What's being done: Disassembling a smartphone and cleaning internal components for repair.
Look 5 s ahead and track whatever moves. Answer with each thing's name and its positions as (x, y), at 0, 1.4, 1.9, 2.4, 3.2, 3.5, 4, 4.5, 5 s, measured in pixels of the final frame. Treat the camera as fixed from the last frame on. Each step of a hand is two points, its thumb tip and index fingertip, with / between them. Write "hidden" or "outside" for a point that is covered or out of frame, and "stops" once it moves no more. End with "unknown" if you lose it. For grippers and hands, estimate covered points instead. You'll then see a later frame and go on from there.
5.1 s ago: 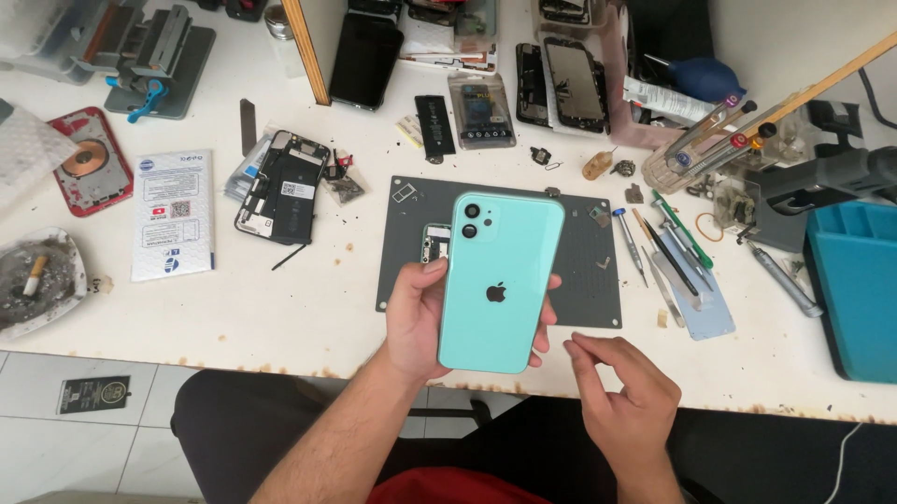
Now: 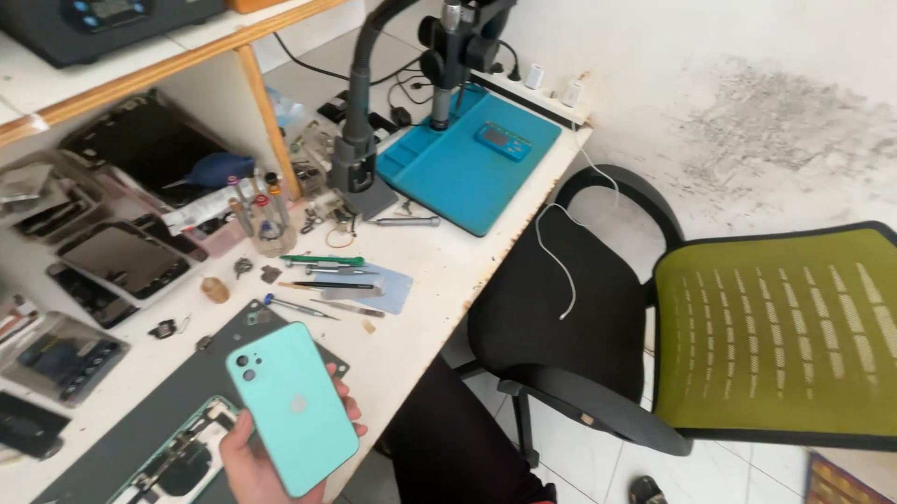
mint green iPhone back housing: (293, 406) (473, 283) (305, 357) (251, 418) (213, 444) (244, 415) (216, 423) (245, 418) (237, 438)
gray and yellow microfiber cloth: hidden hidden hidden (602, 297) (317, 389) (258, 436) (272, 469) (276, 424) (247, 461)
left hand: (245, 405)/(331, 367) (447, 265)/(497, 267) (253, 357)/(331, 318) (193, 445)/(279, 375) (140, 463)/(235, 402) (187, 434)/(250, 386) (146, 447)/(232, 377) (184, 434)/(241, 387) (186, 452)/(229, 405)

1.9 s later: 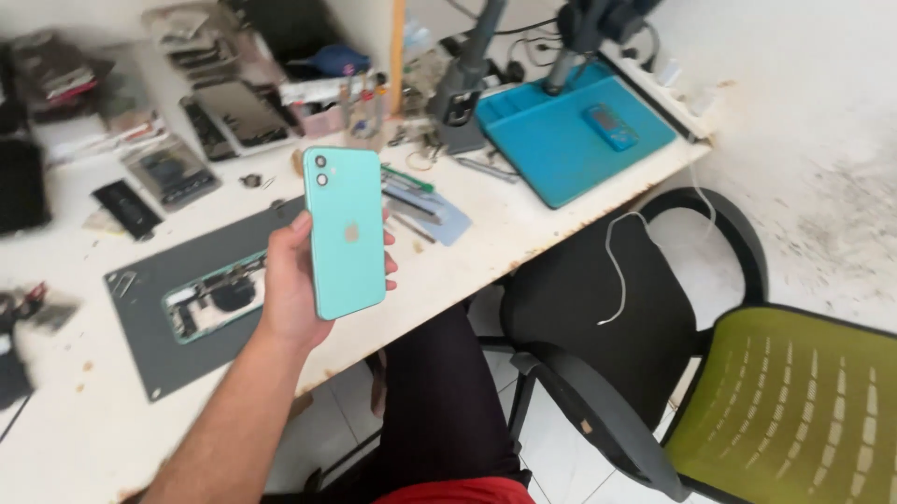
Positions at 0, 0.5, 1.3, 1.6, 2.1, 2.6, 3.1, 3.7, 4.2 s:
mint green iPhone back housing: (346, 232) (284, 267) (247, 278) (280, 269) (256, 264) (279, 272) (267, 286) (240, 292) (288, 312)
gray and yellow microfiber cloth: hidden (645, 306) (346, 268) (285, 287) (286, 318) (302, 282) (269, 299) (233, 370) (236, 289)
left hand: (304, 208)/(380, 211) (232, 264)/(319, 244) (189, 264)/(276, 255) (230, 261)/(292, 251) (197, 257)/(281, 233) (228, 262)/(285, 244) (225, 278)/(270, 256) (174, 282)/(272, 261) (258, 310)/(269, 276)

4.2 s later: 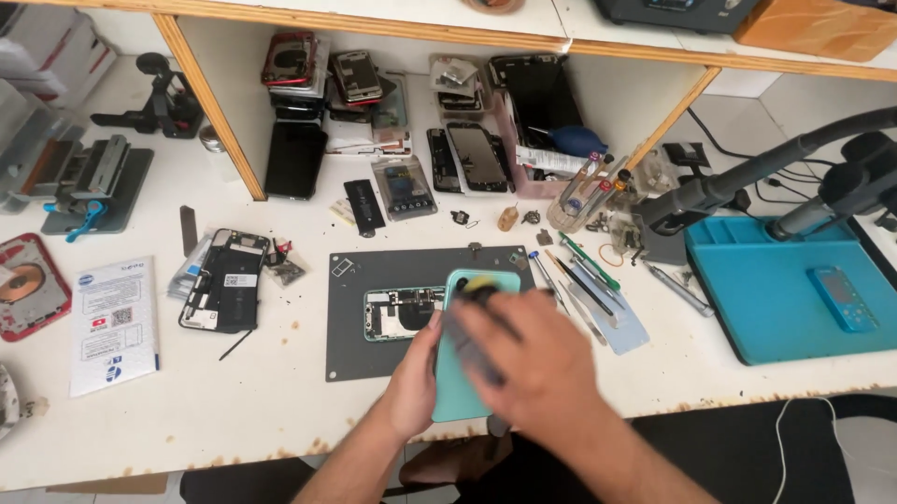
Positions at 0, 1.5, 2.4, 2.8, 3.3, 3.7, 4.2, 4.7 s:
mint green iPhone back housing: (458, 350) (455, 363) (460, 387) (458, 357) (452, 354) (457, 356) (447, 345) (458, 363)
gray and yellow microfiber cloth: (476, 336) (509, 334) (492, 348) (502, 338) (495, 340) (518, 330) (512, 398) (520, 386)
left hand: (437, 337)/(453, 309) (421, 329)/(487, 349) (460, 342)/(495, 371) (449, 330)/(498, 345) (432, 334)/(476, 377) (422, 327)/(488, 342) (410, 312)/(467, 315) (422, 331)/(477, 349)
right hand: (463, 337)/(456, 308) (496, 343)/(508, 290) (476, 357)/(481, 305) (498, 327)/(500, 277) (489, 327)/(497, 277) (502, 342)/(517, 289) (521, 382)/(520, 323) (520, 376)/(519, 331)

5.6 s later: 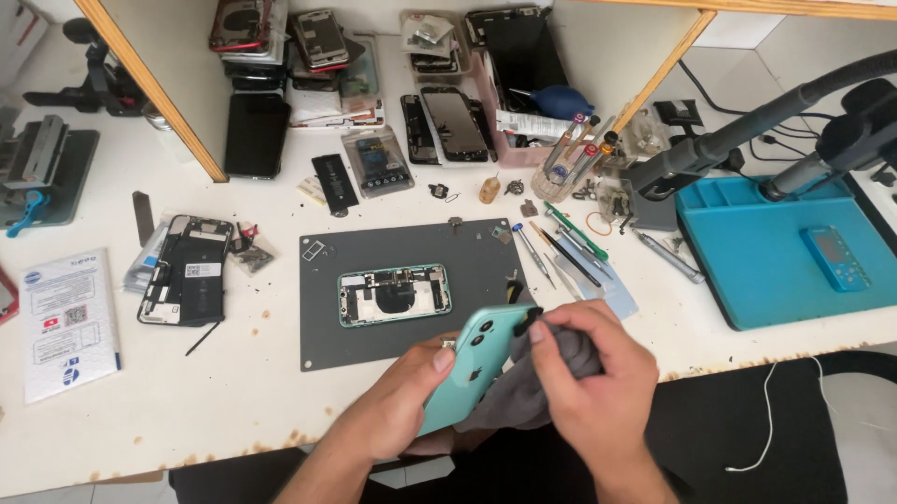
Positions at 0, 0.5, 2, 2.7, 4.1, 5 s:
mint green iPhone back housing: (472, 370) (463, 365) (455, 363) (446, 376) (437, 358) (433, 329)
gray and yellow microfiber cloth: (528, 381) (517, 369) (500, 362) (493, 375) (483, 359) (480, 338)
left hand: (452, 345)/(472, 402) (442, 341)/(450, 401) (428, 340)/(454, 385) (420, 352)/(444, 401) (405, 335)/(467, 335) (389, 314)/(458, 315)
right hand: (538, 327)/(542, 322) (530, 317)/(520, 301) (516, 309)/(503, 297) (503, 324)/(497, 307) (471, 315)/(482, 301) (407, 409)/(409, 399)

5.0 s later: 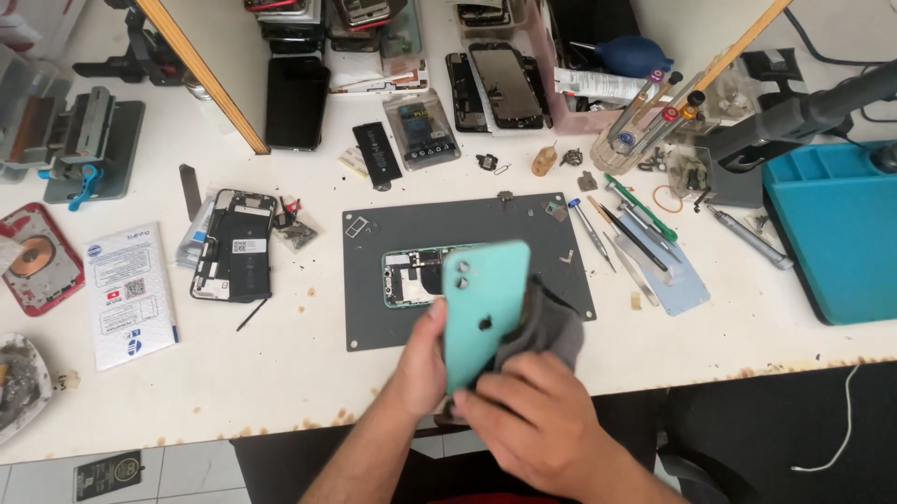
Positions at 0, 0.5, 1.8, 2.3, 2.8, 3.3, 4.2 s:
mint green iPhone back housing: (485, 316) (449, 272) (462, 272) (474, 279) (481, 288) (461, 282) (484, 296)
gray and yellow microfiber cloth: (542, 333) (572, 418) (511, 375) (504, 385) (501, 388) (518, 390) (505, 397)
left hand: (439, 299)/(512, 301) (408, 250)/(489, 249) (416, 253)/(497, 241) (427, 271)/(509, 250) (436, 290)/(513, 274) (422, 257)/(489, 239) (440, 296)/(512, 282)
right hand: (462, 407)/(464, 395) (599, 374)/(599, 359) (538, 314)/(530, 307) (529, 331)/(512, 311) (522, 333)/(516, 320) (536, 336)/(522, 316) (521, 338)/(509, 321)

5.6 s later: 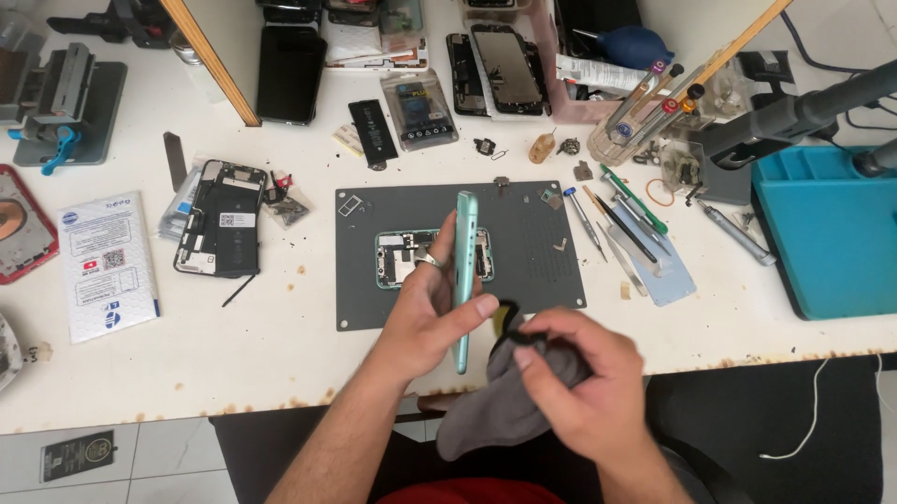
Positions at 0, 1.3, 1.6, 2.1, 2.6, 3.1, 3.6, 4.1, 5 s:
mint green iPhone back housing: (464, 281) (473, 334) (483, 334) (482, 335) (470, 326) (358, 310) (354, 294) (361, 278) (452, 254)
gray and yellow microfiber cloth: (507, 392) (568, 329) (561, 335) (549, 358) (578, 363) (712, 257) stops
blue rubber air blower: (632, 48) (632, 48) (632, 48) (632, 48) (632, 48) (632, 48) (637, 40) (683, 11) (564, 157)
left hand: (493, 301)/(458, 210) (457, 306)/(526, 337) (474, 312)/(516, 351) (479, 311)/(513, 373) (454, 296)/(504, 324) (300, 270)/(402, 262) (303, 257)/(398, 251) (311, 244)/(404, 233) (418, 200)/(491, 217)
right hand: (520, 354)/(522, 327) (555, 283)/(547, 261) (562, 295)/(573, 275) (547, 293)/(538, 277) (613, 304)/(606, 281) (766, 182)/(794, 165) (623, 55)/(646, 53) (665, 48)/outside (551, 180)/(564, 148)

